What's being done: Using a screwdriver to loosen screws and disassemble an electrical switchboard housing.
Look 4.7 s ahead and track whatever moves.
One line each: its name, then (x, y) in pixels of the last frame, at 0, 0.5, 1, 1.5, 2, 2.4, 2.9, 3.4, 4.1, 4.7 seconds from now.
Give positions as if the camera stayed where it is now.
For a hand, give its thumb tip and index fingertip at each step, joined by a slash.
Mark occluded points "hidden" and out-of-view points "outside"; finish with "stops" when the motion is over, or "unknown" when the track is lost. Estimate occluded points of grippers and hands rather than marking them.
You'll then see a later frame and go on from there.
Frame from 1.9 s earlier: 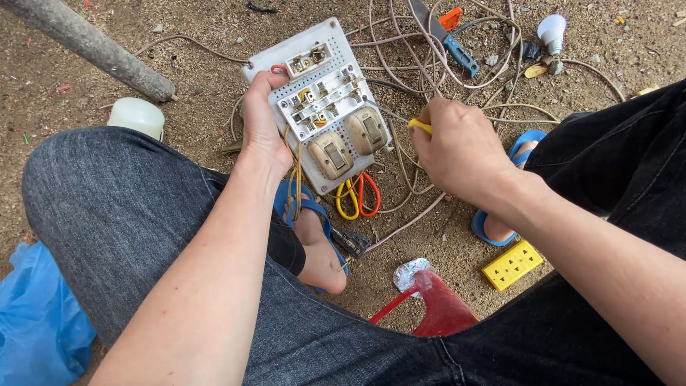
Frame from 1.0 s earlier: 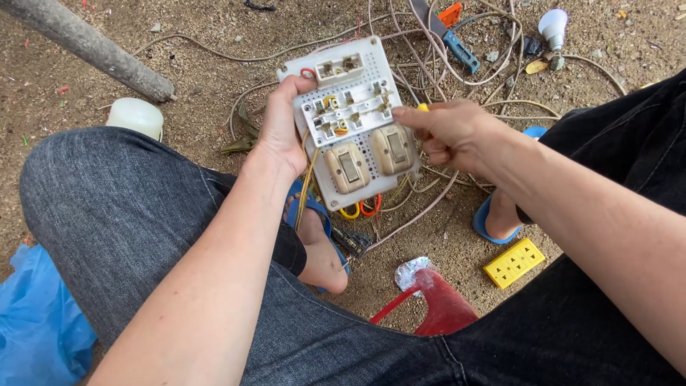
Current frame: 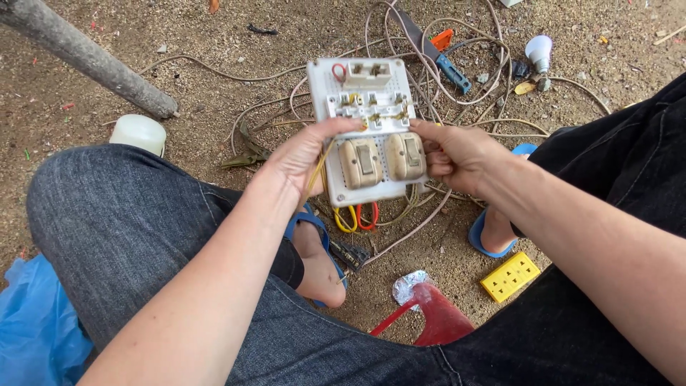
white electrical switchboard: (368, 129) (365, 135) (338, 124) (315, 145) (325, 144) (329, 140) (320, 136) (319, 133) stops
red and yellow screwdriver: (437, 124) (435, 127) (433, 124) (403, 152) (408, 150) (406, 153) (405, 152) (405, 155) (399, 157) (398, 154)
left hand: (360, 126)/(360, 120) (363, 131)/(363, 133) (341, 122)/(338, 122) (322, 143)/(314, 146) (328, 151)/(319, 149) (331, 148)/(320, 147) (327, 140)/(316, 139) (329, 137)/(316, 137) stops
right hand: (414, 125)/(417, 139) (412, 126)/(422, 140) (419, 127)/(421, 134) (400, 136)/(379, 159) (406, 139)/(388, 155) (402, 142)/(386, 157) (403, 144)/(388, 155) (404, 148)/(389, 159) (395, 148)/(381, 162) (396, 145)/(380, 159)

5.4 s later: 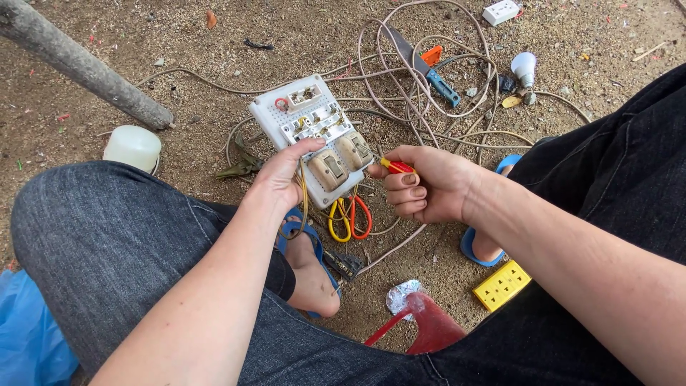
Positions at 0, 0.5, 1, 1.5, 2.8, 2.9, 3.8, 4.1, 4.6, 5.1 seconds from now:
white electrical switchboard: (312, 138) (314, 133) (311, 128) (311, 101) (324, 118) (323, 118) (334, 139) (342, 157) (335, 151) (339, 156)
red and yellow screwdriver: (391, 165) (395, 168) (402, 157) (416, 136) (415, 137) (415, 138) (413, 168) (406, 190) (412, 176) (415, 179)
left hand: (325, 140)/(312, 138) (325, 136)/(311, 134) (322, 134)/(311, 131) (317, 115)/(307, 111) (334, 145)/(325, 126) (333, 143)/(324, 126) (339, 166)/(336, 140) (340, 184)/(337, 163) (343, 177)/(338, 157) (345, 179)/(338, 162)
right hand: (388, 156)/(375, 168) (390, 156)/(382, 171) (398, 143)/(388, 156) (412, 121)/(418, 136) (413, 127)/(419, 132) (412, 129)/(418, 133) (404, 156)/(407, 174) (404, 184)/(416, 213) (415, 165)/(410, 195) (408, 185)/(422, 185)

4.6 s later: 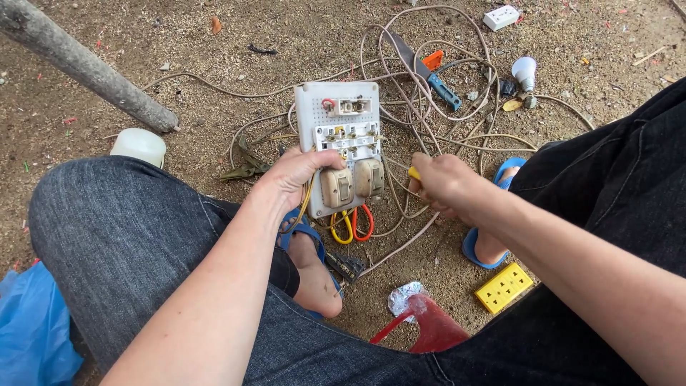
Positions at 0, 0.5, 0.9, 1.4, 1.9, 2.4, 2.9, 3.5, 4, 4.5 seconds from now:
red and yellow screwdriver: (415, 173) (418, 176) (415, 169) (415, 168) (417, 166) (416, 174) (419, 175) (416, 179) (415, 197) (419, 178)
left hand: (348, 173)/(342, 154) (349, 175)/(342, 158) (351, 173)/(342, 156) (348, 170)/(337, 152) (356, 175)/(340, 163) (350, 179)/(342, 165) (347, 178)/(338, 166) (356, 171)/(338, 159) (350, 179)/(342, 166) (349, 182)/(342, 170)
right hand: (418, 161)/(414, 191) (411, 182)/(424, 182) (416, 175)/(424, 167) (418, 168)/(415, 191) (421, 169)/(425, 173) (420, 172)/(418, 190) (411, 183)/(416, 179) (409, 185)/(411, 193) (409, 181)/(403, 204) (419, 185)/(420, 184)

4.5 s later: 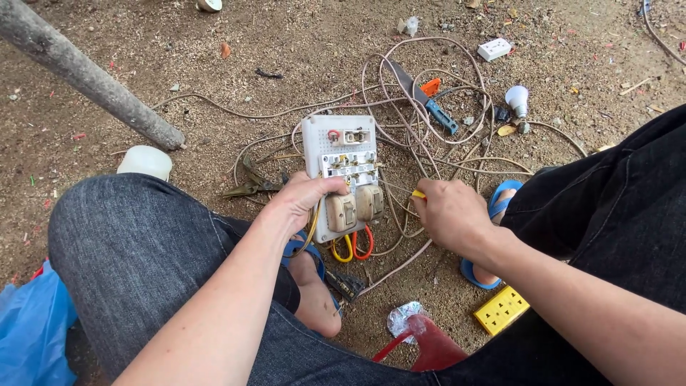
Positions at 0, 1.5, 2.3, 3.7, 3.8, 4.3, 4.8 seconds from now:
red and yellow screwdriver: (418, 194) (411, 196) (412, 200) (404, 199) (406, 203) (405, 200) (409, 206)
right hand: (418, 201)/(419, 200) (416, 190)/(419, 211) (409, 202)/(406, 198) (407, 206)/(401, 206) (409, 206)/(401, 202) (409, 197)/(398, 213) (411, 211)/(403, 218)

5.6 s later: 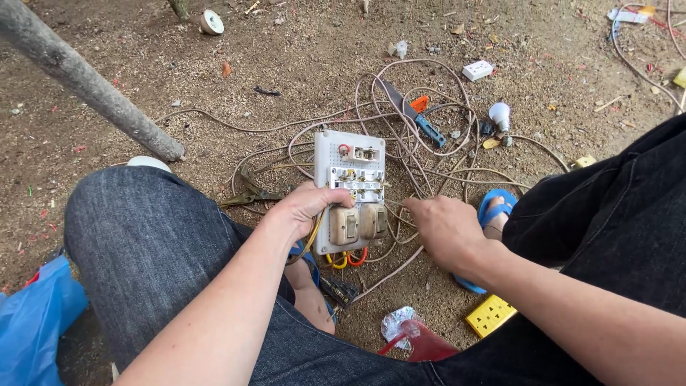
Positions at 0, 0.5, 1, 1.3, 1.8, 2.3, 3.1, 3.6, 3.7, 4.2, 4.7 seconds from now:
white electrical switchboard: (350, 190) (348, 184) (349, 183) (348, 184) (345, 189) (350, 198) (346, 194) (345, 183) (343, 186) (330, 156) (329, 152)
red and yellow screwdriver: (406, 205) (402, 205) (415, 209) (408, 214) (410, 208) (393, 207) (399, 211) (400, 199) (402, 201) (411, 172) (411, 161)
left hand: (353, 208)/(349, 192) (352, 202)/(349, 186) (353, 199)/(349, 184) (351, 200)/(347, 186) (346, 204)/(343, 191) (350, 214)/(345, 201) (347, 211)/(341, 198) (347, 197)/(343, 186) (346, 200)/(339, 189) (342, 175)/(332, 161) (340, 173)/(331, 159)
right hand: (422, 214)/(408, 210) (398, 207)/(381, 219) (405, 193)/(385, 204) (404, 203)/(386, 212) (402, 193)/(389, 205) (409, 220)/(388, 210) (408, 215)/(407, 226) (407, 195)/(399, 208) (404, 203)/(407, 214) (408, 162)/(394, 177) (414, 163)/(400, 154)

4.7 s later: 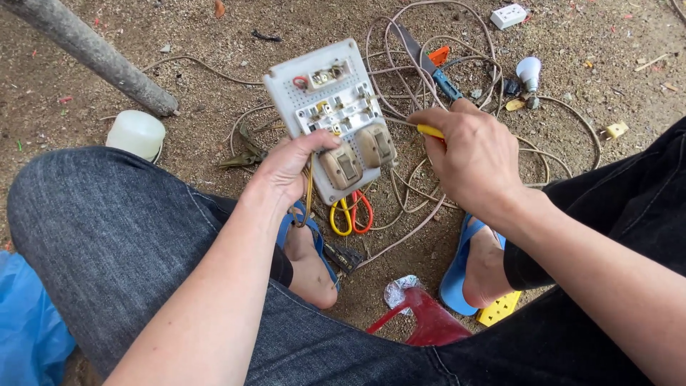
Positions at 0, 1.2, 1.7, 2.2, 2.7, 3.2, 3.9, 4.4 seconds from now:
white electrical switchboard: (331, 118) (328, 110) (334, 113) (332, 114) (333, 124) (330, 121) (338, 160) (329, 137)
red and yellow screwdriver: (427, 130) (423, 135) (422, 139) (422, 135) (415, 144) (416, 155) (403, 178) (402, 156)
left hand: (343, 143)/(334, 126) (334, 139)/(326, 124) (345, 147)/(336, 125) (339, 147)/(332, 129) (338, 155)/(331, 135) (339, 149)/(331, 130) (342, 181)/(334, 167) (334, 160)/(328, 142)
right hand: (430, 133)/(414, 122) (427, 118)/(412, 141) (420, 129)/(414, 139) (421, 130)/(417, 130) (407, 151)/(416, 174) (419, 129)/(403, 163) (397, 186)/(415, 187) (396, 160)/(407, 181)

